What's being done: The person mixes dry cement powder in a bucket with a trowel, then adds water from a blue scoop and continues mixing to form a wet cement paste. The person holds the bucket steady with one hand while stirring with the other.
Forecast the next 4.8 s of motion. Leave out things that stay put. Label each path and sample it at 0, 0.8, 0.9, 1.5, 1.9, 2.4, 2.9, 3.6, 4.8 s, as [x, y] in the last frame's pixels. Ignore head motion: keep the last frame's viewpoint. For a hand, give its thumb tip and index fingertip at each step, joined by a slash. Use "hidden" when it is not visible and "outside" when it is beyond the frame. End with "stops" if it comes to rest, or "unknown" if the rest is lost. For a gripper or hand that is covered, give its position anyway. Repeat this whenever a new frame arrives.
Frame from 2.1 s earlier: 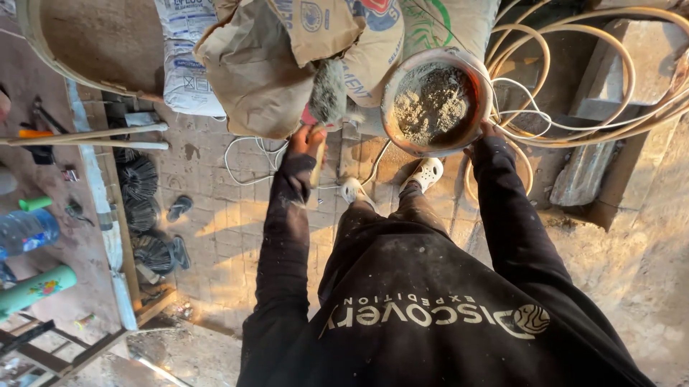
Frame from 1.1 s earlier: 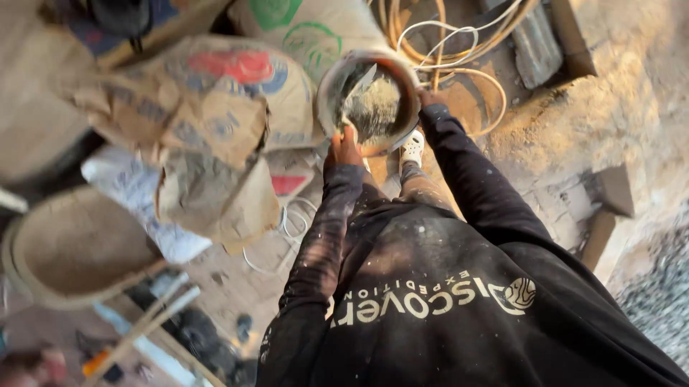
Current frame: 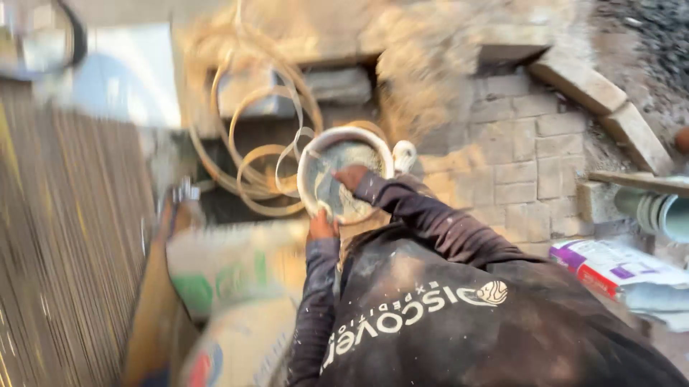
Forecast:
white and orange plastic bucket: [344, 174] outside outside outside outside outside outside outside outside
wooden-handled trowel: [326, 202] outside outside outside outside outside outside outside outside
left hand: [337, 217]/[324, 204] outside outside outside outside outside outside outside outside
right hand: [332, 175]/[336, 180] outside outside outside outside outside outside outside outside

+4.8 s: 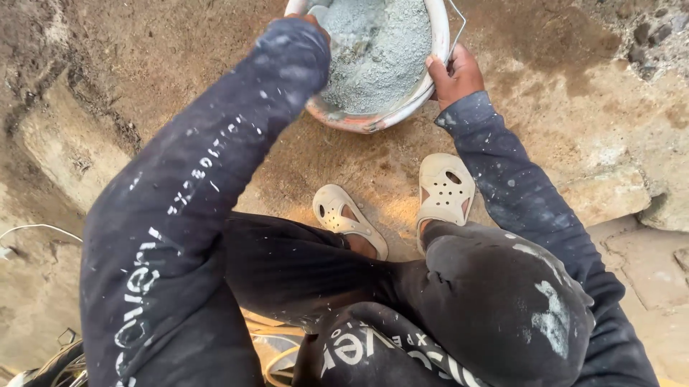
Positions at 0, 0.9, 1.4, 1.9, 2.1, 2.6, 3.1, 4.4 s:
white and orange plastic bucket: [368, 54] [389, 59] [396, 71] [378, 73] [370, 81] [375, 67] [371, 71] [359, 77]
wooden-handled trowel: [321, 24] [330, 37] [276, 48] [323, 80] [312, 111] [318, 88] [308, 53] [313, 127]
left hand: [300, 60]/[294, 28] [319, 87]/[307, 66] [311, 72]/[309, 43] [305, 121]/[302, 98] [309, 139]/[306, 117] [311, 127]/[307, 94] [300, 100]/[294, 70] [308, 149]/[314, 147]
right hand: [430, 60]/[434, 57] [457, 73]/[457, 70] [454, 79]/[456, 76] [441, 82]/[441, 80] [429, 82]/[430, 79] [438, 65]/[438, 60] [439, 67]/[441, 63] [418, 53]/[416, 45]

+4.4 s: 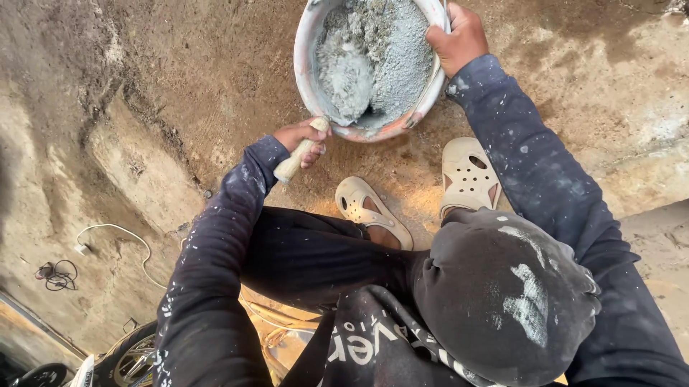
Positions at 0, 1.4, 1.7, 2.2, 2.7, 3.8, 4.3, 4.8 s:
wooden-handled trowel: [327, 114] [345, 46] [325, 11] [328, 43] [356, 55] [279, 30] [324, 111] [318, 92]
left hand: [322, 136]/[329, 134] [327, 91]/[328, 55] [315, 49]/[303, 43] [312, 84]/[303, 67] [332, 96]/[334, 68] [278, 85]/[261, 76] [331, 131]/[331, 129] [314, 136]/[304, 113]
right hand: [431, 30]/[429, 22] [433, 21]/[431, 23] [435, 16]/[432, 20] [443, 16]/[438, 23] [444, 13]/[438, 19] [441, 4]/[431, 21] [441, 7]/[439, 37] [446, 7]/[442, 32]

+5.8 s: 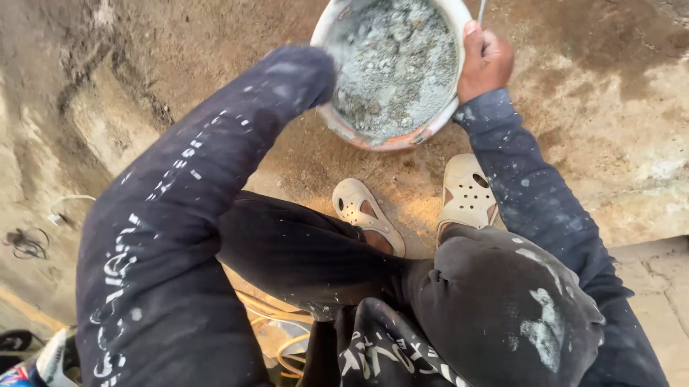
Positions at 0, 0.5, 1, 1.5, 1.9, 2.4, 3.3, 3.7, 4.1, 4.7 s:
wooden-handled trowel: [340, 54] [336, 98] [339, 64] [341, 119] [317, 50] [347, 60] [334, 115] [310, 69] [329, 110] [352, 138]
left hand: [324, 85]/[317, 73] [334, 135]/[325, 105] [325, 89]/[320, 77] [350, 140]/[349, 129] [308, 113]/[299, 86] [338, 86]/[331, 84] [337, 135]/[340, 129] [295, 109]/[290, 94] [328, 132]/[322, 136] [357, 144]/[358, 146]
right hand: [474, 28]/[465, 54] [469, 33]/[461, 55] [471, 31]/[461, 59] [471, 28]/[463, 51] [469, 25]/[463, 50] [472, 23]/[467, 50] [471, 24]/[459, 38] [466, 30]/[460, 53] [463, 35]/[453, 51] [450, 24]/[445, 43]

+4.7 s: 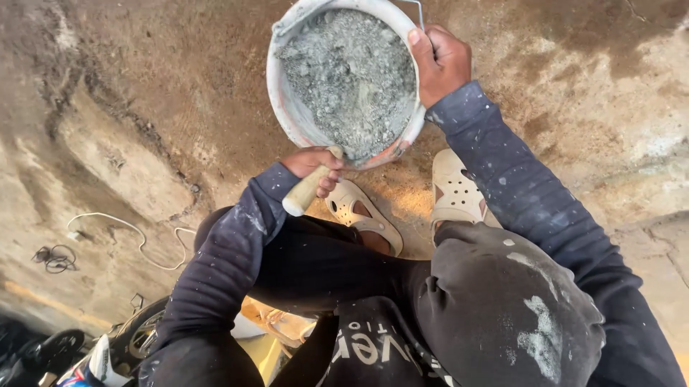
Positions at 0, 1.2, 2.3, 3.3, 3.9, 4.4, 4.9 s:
white and orange plastic bucket: [348, 82] [395, 87] [385, 126] [400, 129] [387, 122] [382, 132] [388, 131]
wooden-handled trowel: [332, 157] hidden [329, 127] [344, 125] [344, 157] [329, 124] [358, 176]
left hand: [337, 163]/[340, 163] [309, 132]/[296, 112] [321, 163]/[313, 136] [332, 165]/[321, 144] [349, 185]/[336, 168] [338, 176]/[337, 159] [372, 195]/[369, 194]
right hand: [414, 34]/[414, 50] [439, 114]/[441, 103] [446, 115]/[455, 102] [457, 169]/[452, 162] [435, 184]/[425, 176] [447, 116]/[460, 109] [453, 162]/[454, 160]

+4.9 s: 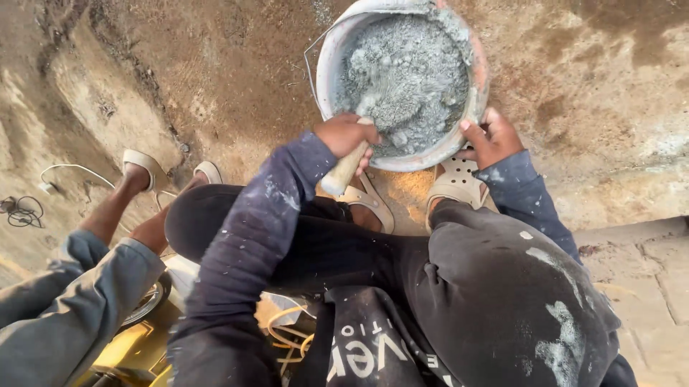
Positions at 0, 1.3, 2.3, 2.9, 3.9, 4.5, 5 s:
white and orange plastic bucket: [403, 83] [396, 91] [393, 92] [393, 92] [392, 95] [393, 89] [412, 106]
wooden-handled trowel: [365, 123] [375, 153] [336, 158] [348, 162] [351, 93] [343, 116] [330, 75]
left hand: [376, 144]/[374, 145] [381, 167]/[379, 167] [330, 169]/[342, 180] [355, 176]/[356, 179] [323, 123]/[315, 108] [350, 131]/[347, 117] [320, 113]/[311, 96]
right hand: [466, 122]/[466, 122] [461, 68]/[469, 74] [463, 77]/[472, 88] [460, 79]/[468, 88] [459, 77]/[468, 86] [460, 78]/[470, 89] [446, 159]/[440, 163]

